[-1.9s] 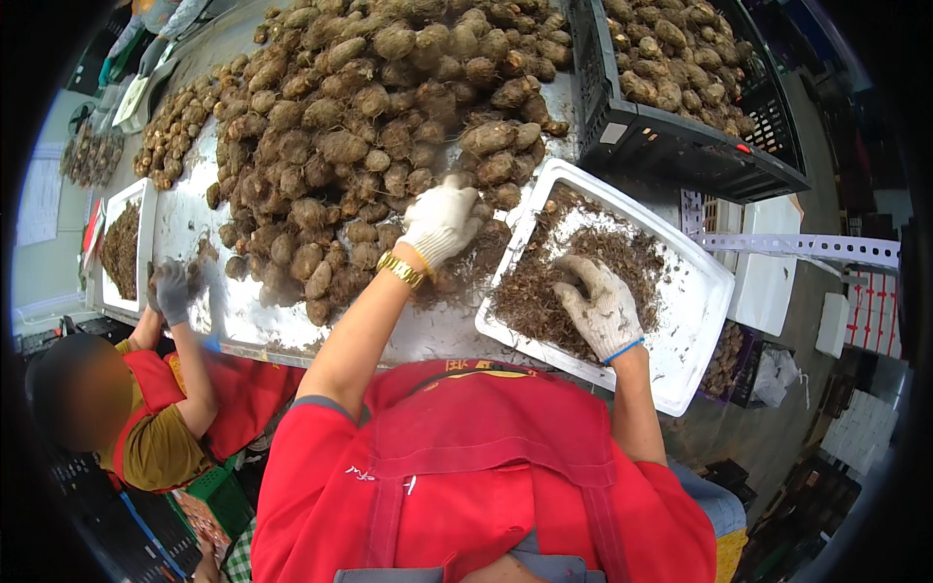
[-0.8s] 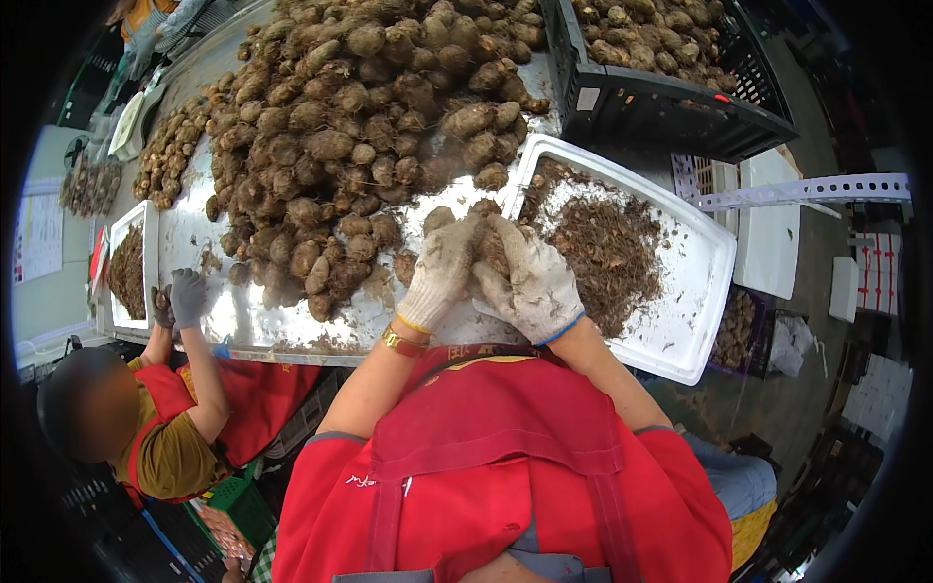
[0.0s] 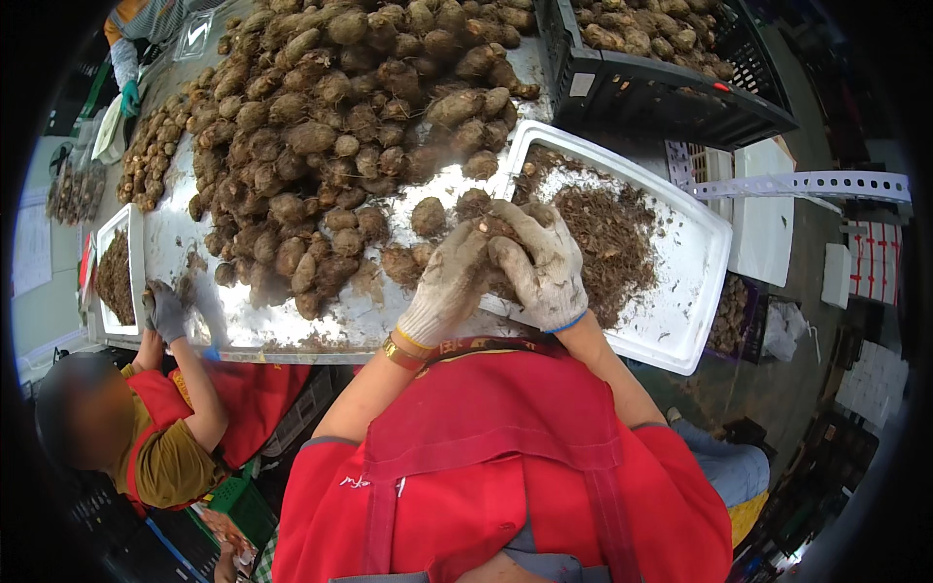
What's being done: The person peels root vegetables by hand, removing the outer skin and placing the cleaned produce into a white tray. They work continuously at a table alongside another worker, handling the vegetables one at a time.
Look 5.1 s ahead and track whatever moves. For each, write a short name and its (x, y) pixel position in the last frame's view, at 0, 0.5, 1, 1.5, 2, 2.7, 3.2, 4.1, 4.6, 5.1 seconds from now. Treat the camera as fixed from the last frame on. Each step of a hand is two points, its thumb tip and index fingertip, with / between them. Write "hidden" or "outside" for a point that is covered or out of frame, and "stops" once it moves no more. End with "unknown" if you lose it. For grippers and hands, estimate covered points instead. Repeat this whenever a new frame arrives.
oval brown taro root: (496, 238) (497, 249) (479, 244) (477, 212) (507, 263) (483, 257) (494, 266) (489, 264) (490, 275) (477, 258)
left hand: (479, 267)/(488, 228) (491, 257)/(496, 234) (465, 235)/(457, 225) (499, 247)/(488, 233) (493, 227)/(516, 263) (470, 249)/(469, 232) (477, 270)/(476, 245) (474, 268)/(470, 238) (482, 280)/(475, 256) (468, 253)/(463, 237)
right hand: (501, 247)/(506, 204) (524, 240)/(528, 219) (488, 234)/(479, 210) (493, 226)/(485, 205) (519, 240)/(502, 212) (506, 256)/(502, 232) (516, 264)/(512, 247) (508, 265)/(509, 251) (524, 259)/(514, 248) (511, 283)/(510, 273)

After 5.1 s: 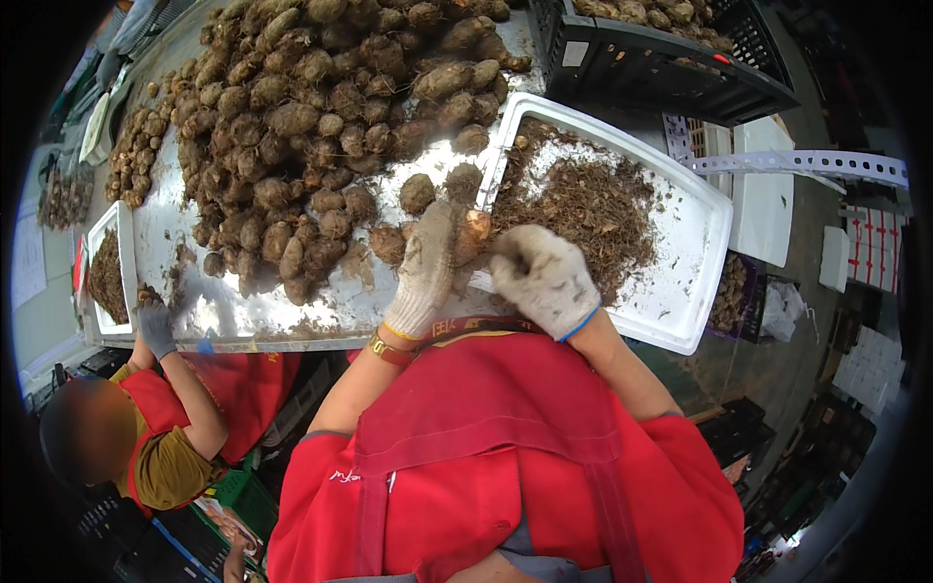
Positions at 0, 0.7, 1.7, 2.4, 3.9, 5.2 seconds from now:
oval brown taro root: (469, 235) (477, 225) (466, 219) (468, 218) (468, 225) (494, 221)
left hand: (459, 230)/(454, 213) (466, 238)/(471, 214) (458, 222)/(462, 209) (436, 190)/(469, 200) (440, 186)/(472, 202) (485, 201)/(503, 196)
right hand: (505, 261)/(504, 250) (479, 269)/(487, 265) (479, 271)/(482, 254) (515, 244)/(509, 233) (503, 223)/(516, 185) (524, 221)/(525, 181)

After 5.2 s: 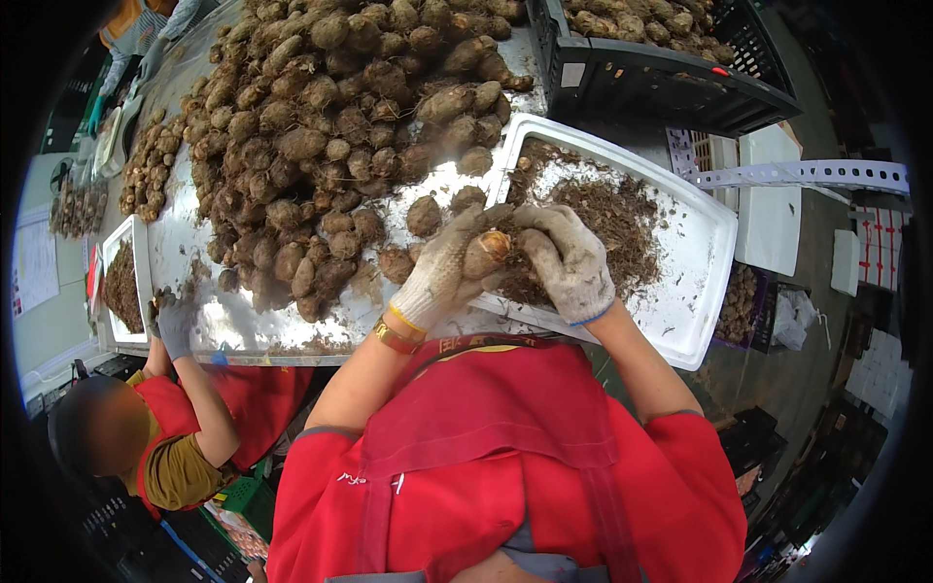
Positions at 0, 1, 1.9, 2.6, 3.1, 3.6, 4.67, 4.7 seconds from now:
oval brown taro root: (487, 252) (497, 258) (171, 194) stops
small brown taro root: (415, 258) (415, 258) (415, 258) (408, 249) (454, 256) (459, 255) (480, 244) (479, 245)
left hand: (485, 226)/(504, 219) (519, 259)/(515, 229) (347, 225)/(341, 215) (419, 252)/(411, 243) (436, 259)/(447, 240) (448, 262)/(447, 231) (466, 244)/(478, 230) (470, 244)/(480, 232)
right hand: (522, 245)/(523, 206) (535, 208)/(503, 220) (534, 248)/(539, 225) (507, 257)/(508, 231) (453, 280)/(456, 219) (483, 244)/(468, 227) (467, 246)/(482, 203) (452, 251)/(471, 202)

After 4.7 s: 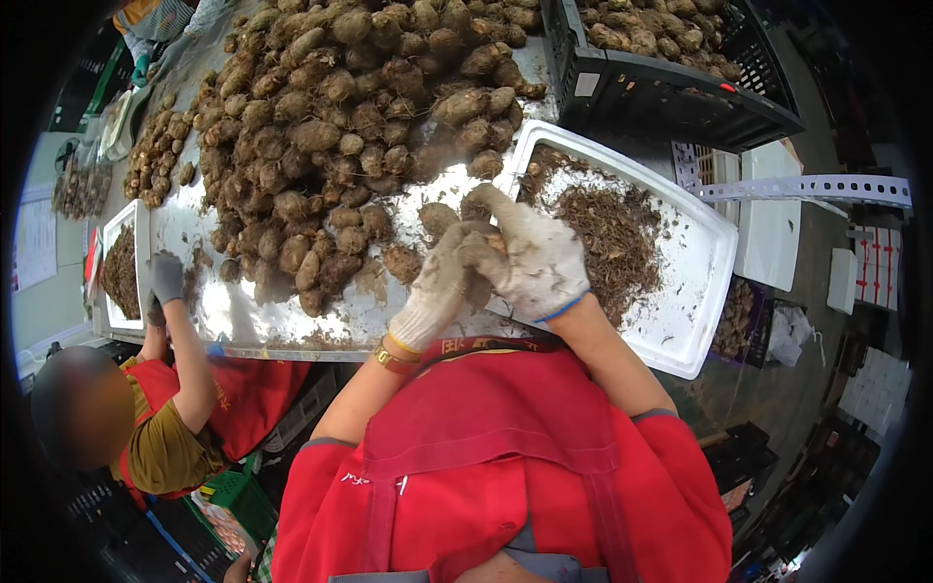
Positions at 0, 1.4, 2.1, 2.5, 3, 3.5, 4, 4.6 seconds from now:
small brown taro root: (493, 243) (490, 251) (475, 233) (481, 234) (477, 232) (480, 231) (488, 236) (489, 237)
left hand: (481, 243)/(490, 233) (472, 239)/(482, 236) (461, 229)/(468, 216) (468, 234)/(473, 229) (462, 234)/(465, 223) (462, 228)/(469, 227) (474, 233)/(473, 231) (477, 238)/(480, 234)
right hand: (465, 248)/(484, 202) (497, 227)/(496, 224) (497, 271)/(496, 264) (486, 254)/(493, 232) (495, 244)/(500, 232) (499, 248)/(504, 228) (514, 250)/(516, 239) (511, 253)/(515, 238)

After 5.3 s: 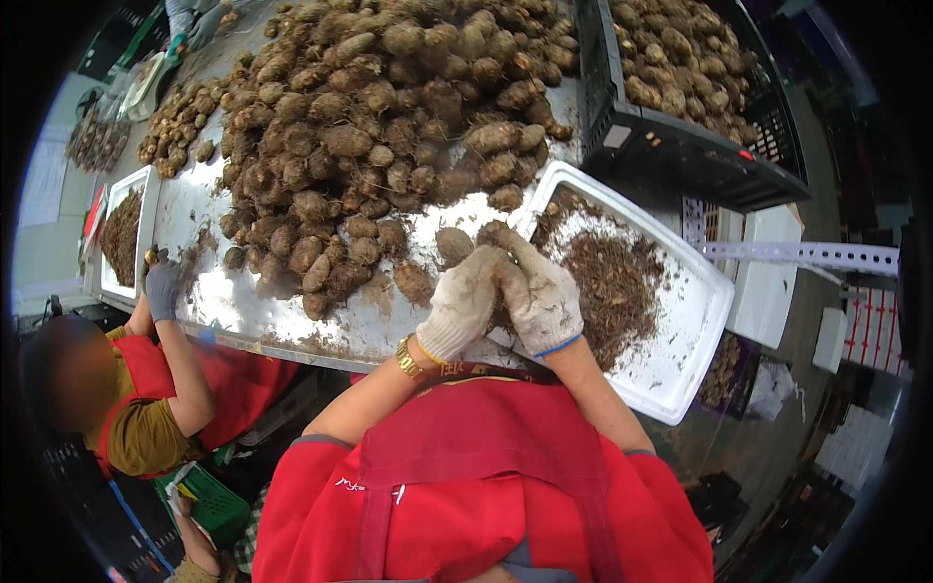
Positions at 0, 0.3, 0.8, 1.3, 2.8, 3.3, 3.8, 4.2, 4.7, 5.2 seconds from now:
small brown taro root: (500, 270) (510, 270) (507, 288) (519, 282) (514, 284) (513, 289) (516, 287) (514, 290) (511, 290) (506, 297)
left hand: (492, 281)/(502, 259) (489, 272)/(490, 250) (506, 258)/(511, 243) (511, 288)/(512, 257) (488, 277)/(494, 272) (486, 281)/(492, 278) (486, 286)/(493, 277) (497, 283)/(496, 276) (484, 279)/(491, 278) (491, 284)/(492, 281)
right hand: (504, 265)/(506, 237) (514, 255)/(501, 232) (517, 274)/(507, 241) (518, 276)/(508, 248) (534, 250)/(505, 247) (511, 274)/(499, 255) (535, 251)/(507, 255) (520, 262)/(501, 253) (528, 262)/(504, 266) (500, 282)/(502, 258)

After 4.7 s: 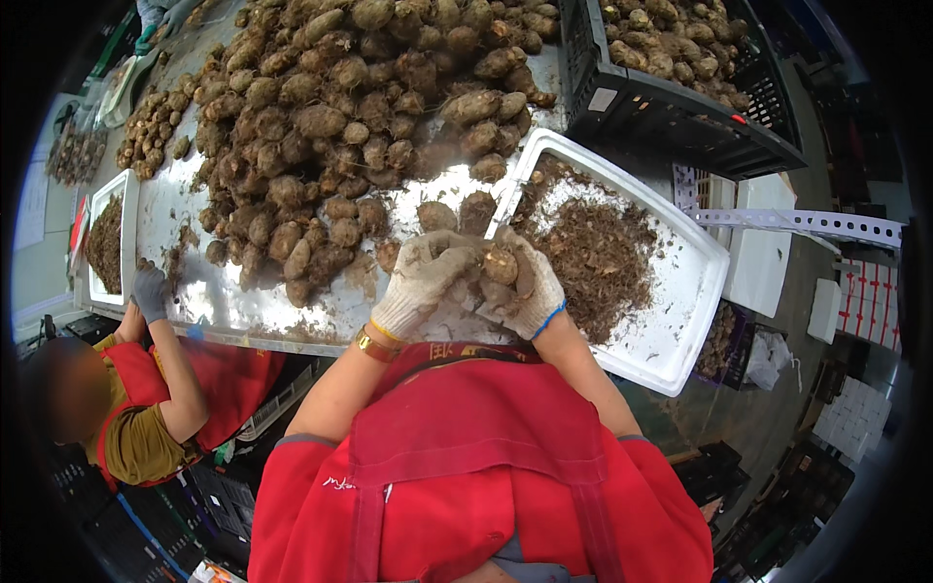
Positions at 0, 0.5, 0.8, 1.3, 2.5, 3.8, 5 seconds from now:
small brown taro root: (499, 264) (494, 271) (501, 263) (411, 218) (312, 360) hidden (305, 326)
left hand: (470, 253)/(477, 252) (477, 259)/(478, 255) (464, 251)/(467, 246) (414, 219)/(420, 203) (289, 361)/(304, 359) (300, 330)/(313, 329) (288, 319)/(304, 302)
right hand: (515, 235)/(490, 240) (487, 256)/(488, 231) (517, 228)/(486, 227) (505, 245)/(484, 213) (512, 265)/(510, 245) (508, 279)/(505, 258) (515, 280)/(512, 258)

